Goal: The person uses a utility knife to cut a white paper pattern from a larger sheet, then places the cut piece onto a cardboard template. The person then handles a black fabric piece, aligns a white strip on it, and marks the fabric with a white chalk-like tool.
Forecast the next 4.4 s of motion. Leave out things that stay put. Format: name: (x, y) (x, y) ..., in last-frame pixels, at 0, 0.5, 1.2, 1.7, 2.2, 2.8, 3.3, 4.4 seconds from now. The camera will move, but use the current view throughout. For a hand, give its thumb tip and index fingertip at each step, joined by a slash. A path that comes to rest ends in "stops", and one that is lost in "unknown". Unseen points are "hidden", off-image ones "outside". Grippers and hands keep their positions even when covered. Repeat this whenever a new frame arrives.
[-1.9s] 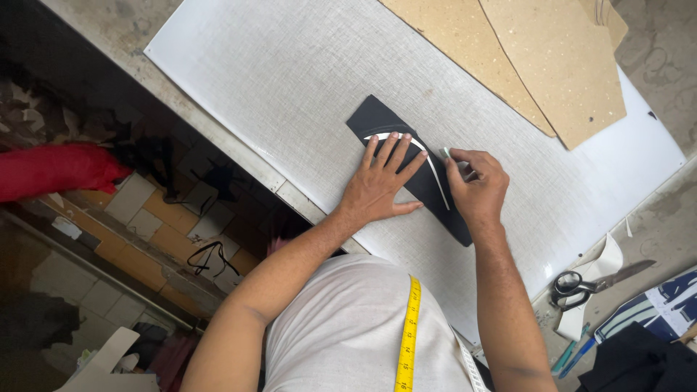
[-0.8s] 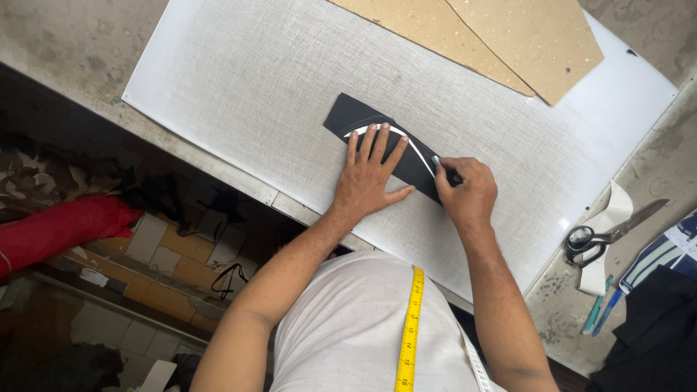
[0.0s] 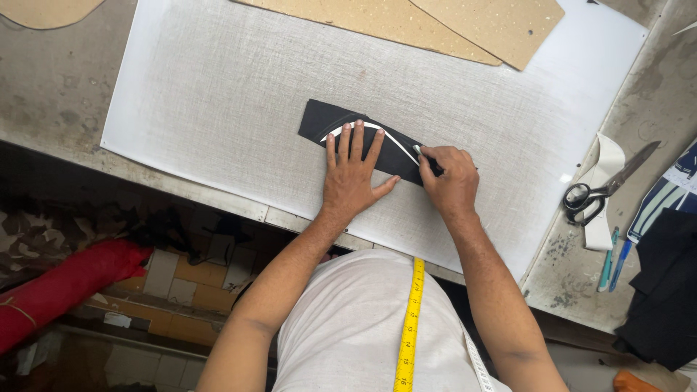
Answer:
white tailor's chalk: (417, 149) (466, 195) (442, 188) (438, 189) (433, 190) (457, 173) (399, 184) (401, 185)
left hand: (397, 180)/(382, 133) (396, 180)/(382, 133) (395, 178)/(382, 133) (395, 178)/(381, 132) (394, 178)/(381, 131) (394, 179)/(381, 132) (393, 179)/(379, 133) (317, 144)/(332, 136)
right hand: (424, 158)/(425, 151) (470, 203)/(472, 198) (451, 192)/(450, 188) (446, 193)/(444, 190) (440, 194)/(439, 190) (466, 176)/(466, 171) (406, 190)/(406, 184) (407, 191)/(407, 186)

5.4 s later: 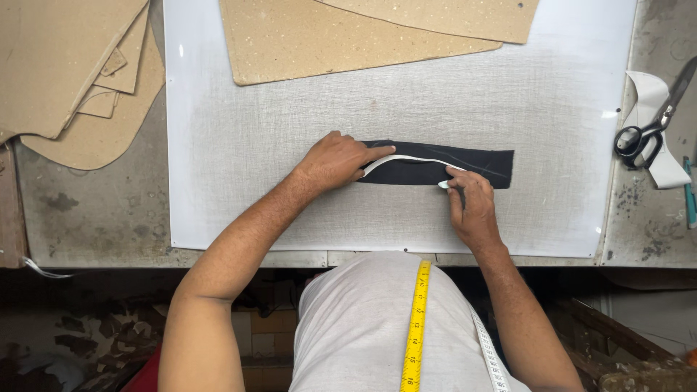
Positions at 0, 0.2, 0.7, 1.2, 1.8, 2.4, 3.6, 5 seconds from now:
thin white strip: (409, 158) (411, 156) (412, 156) (406, 154) (407, 153) (395, 152) (398, 153) (407, 151)
white tailor's chalk: (443, 184) (443, 184) (441, 183) (440, 180) (435, 182) (419, 179) (392, 164) (486, 186)
left hand: (361, 171)/(383, 156) (364, 167)/(387, 162) (363, 162)/(392, 152) (359, 165)/(392, 157) (362, 166)/(389, 156) (349, 180)/(386, 156) stops
right hand: (450, 189)/(448, 184) (449, 188)/(449, 183) (448, 188)/(447, 182) (448, 188)/(446, 183) (443, 187)/(442, 178) (427, 182)/(426, 177) (401, 165)/(400, 164) (495, 192)/(494, 188)

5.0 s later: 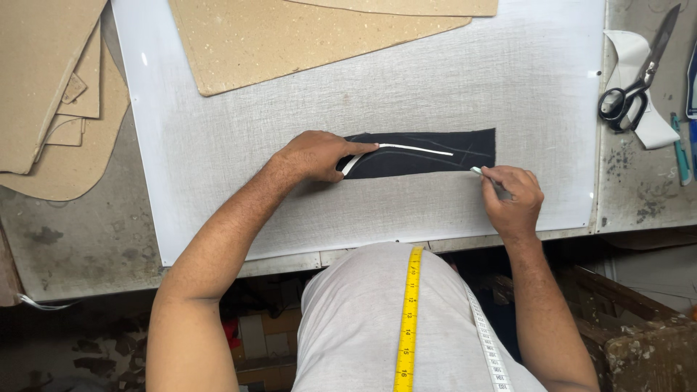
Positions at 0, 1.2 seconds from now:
thin white strip: (392, 146) (336, 116)
white tailor's chalk: (477, 171) (500, 160)
left hand: (338, 185)/(372, 151) (315, 140)/(311, 135)
right hand: (487, 176)/(485, 172) (504, 165)/(512, 152)

